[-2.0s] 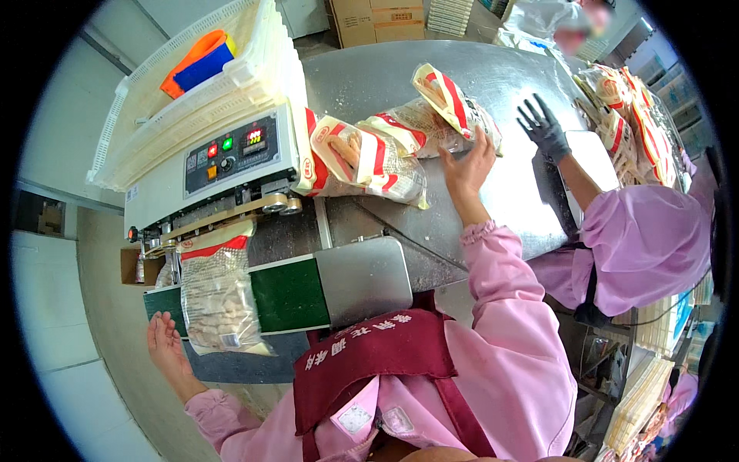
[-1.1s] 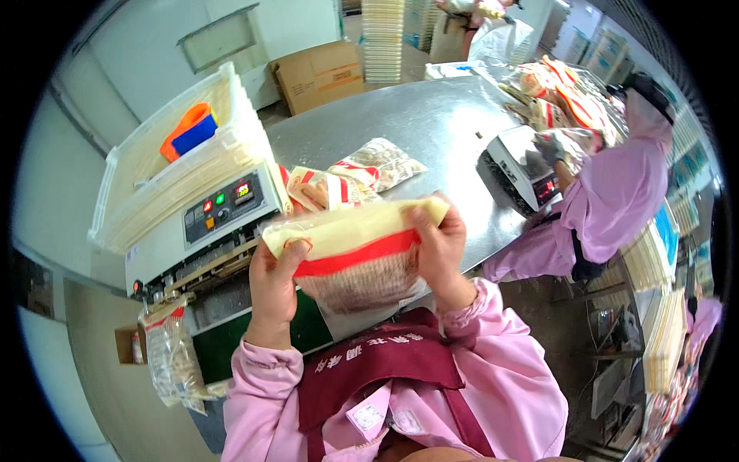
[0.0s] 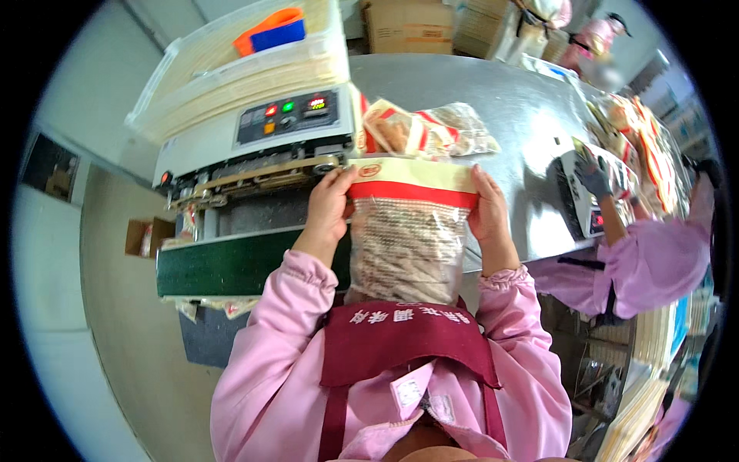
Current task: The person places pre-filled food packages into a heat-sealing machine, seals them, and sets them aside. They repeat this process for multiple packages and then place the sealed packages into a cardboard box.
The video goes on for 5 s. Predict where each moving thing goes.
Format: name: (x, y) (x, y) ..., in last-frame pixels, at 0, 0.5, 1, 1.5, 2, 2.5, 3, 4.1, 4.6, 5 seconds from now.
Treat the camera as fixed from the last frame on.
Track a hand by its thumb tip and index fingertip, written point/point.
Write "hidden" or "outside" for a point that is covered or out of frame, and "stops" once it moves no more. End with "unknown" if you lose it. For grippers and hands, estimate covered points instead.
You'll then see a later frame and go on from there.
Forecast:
red and cream chicken strip bag: (409, 231) (401, 239) (359, 244) (289, 260) (243, 253) (267, 249) (267, 249) hidden hidden hidden
red and cream chicken strip bag: (457, 129) (457, 129) (457, 129) (457, 129) (480, 109) (458, 186) (463, 202) (451, 201) (411, 228) (408, 238)
left hand: (352, 169)/(353, 169) (339, 184)/(342, 186) (291, 194)/(290, 194) (186, 255)/(185, 250) (230, 236)/(230, 228) (367, 181)/(358, 153) (372, 183)/(357, 156) (345, 171)/(346, 151) (347, 171)/(351, 168) (348, 182)/(351, 182)
right hand: (476, 167)/(466, 170) (452, 168)/(450, 176) (402, 165)/(400, 170) (463, 157)/(468, 147) (513, 105)/(509, 104) (502, 150)/(488, 148) (520, 180)/(523, 172) (525, 186)/(523, 185) (484, 169)/(478, 175) (462, 168)/(456, 174)

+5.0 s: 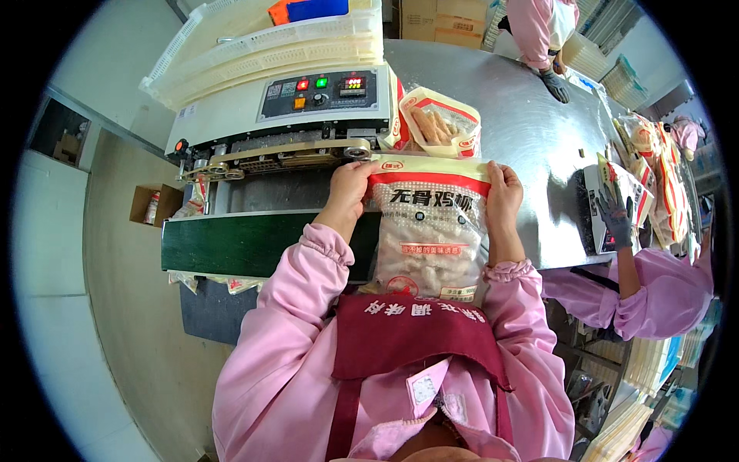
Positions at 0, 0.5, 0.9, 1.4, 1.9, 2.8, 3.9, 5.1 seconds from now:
red and cream chicken strip bag: (430, 228) (403, 228) (360, 232) (360, 232) (360, 232) (360, 232) hidden hidden
red and cream chicken strip bag: (441, 125) (441, 125) (441, 125) (537, 147) (436, 210) (393, 228) (245, 200) (245, 200)
red and cream chicken strip bag: (626, 194) (626, 194) (626, 194) (626, 194) (626, 194) (626, 194) (459, 170) (436, 236)
left hand: (376, 163)/(378, 163) (338, 161)/(338, 164) (257, 185)/(256, 184) (342, 147)/(345, 139) (377, 147)/(380, 150) (332, 167)/(332, 168) (373, 136)/(380, 114) (379, 169)/(386, 172)
right hand: (492, 164)/(485, 170) (456, 155)/(452, 161) (482, 165)/(496, 162) (583, 138)/(578, 130) (519, 164)/(502, 163) (450, 155)/(440, 166) (575, 135)/(564, 125) (505, 171)/(496, 176)

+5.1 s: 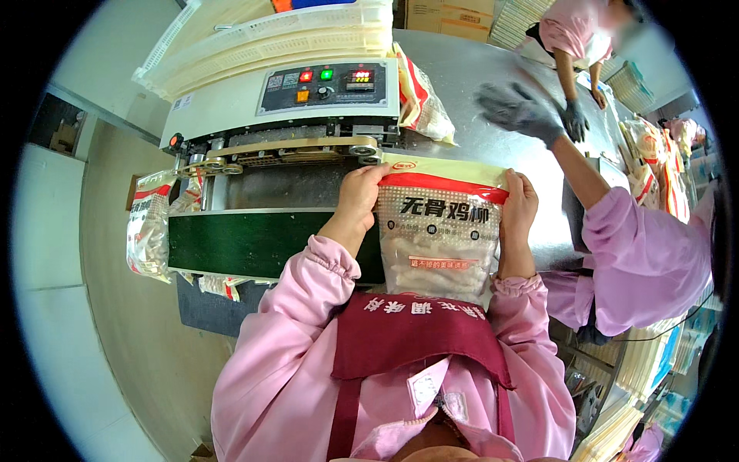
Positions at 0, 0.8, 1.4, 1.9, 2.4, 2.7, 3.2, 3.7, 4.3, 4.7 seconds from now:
red and cream chicken strip bag: (439, 231) (410, 233) (359, 151) (359, 151) (359, 151) (359, 151) (359, 151) hidden hidden hidden
left hand: (385, 164)/(392, 167) (350, 170)/(349, 170) (377, 385)/(371, 379) (365, 442)/(362, 436) outside (244, 461)/(245, 458) (200, 442)/(204, 441) (108, 358)/(109, 357) (101, 279)/(103, 279) (119, 239)/(121, 239)
right hand: (512, 171)/(502, 176) (487, 167)/(484, 167) unknown

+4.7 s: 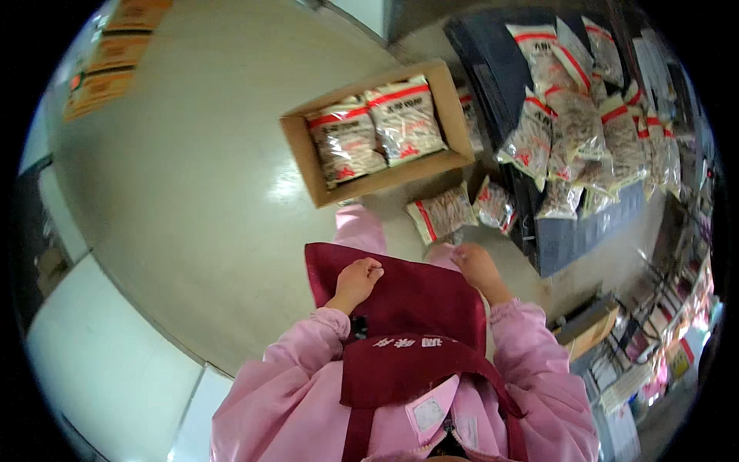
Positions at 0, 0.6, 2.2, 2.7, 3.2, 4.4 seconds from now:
red and cream chicken strip bag: (442, 213) hidden (379, 143) (390, 170) (381, 176) (389, 183)
red and cream chicken strip bag: (345, 143) (345, 143) (339, 154) (352, 160) (348, 154) (361, 168)
red and cream chicken strip bag: (405, 120) (405, 120) (417, 132) (415, 146) (415, 149) (416, 154)
red and cream chicken strip bag: hidden hidden hidden (345, 139) hidden (335, 151)
left hand: (379, 269)/(375, 266) (396, 258)/(395, 258) (351, 122)/(334, 124) (366, 182)/(350, 163) (345, 139)/(334, 137) (346, 172)/(337, 159)
right hand: (454, 255)/(458, 250) (458, 204)/(465, 194) (386, 114)/(402, 99) (413, 174)/(424, 148) (416, 174)/(424, 152) (416, 180)/(429, 155)

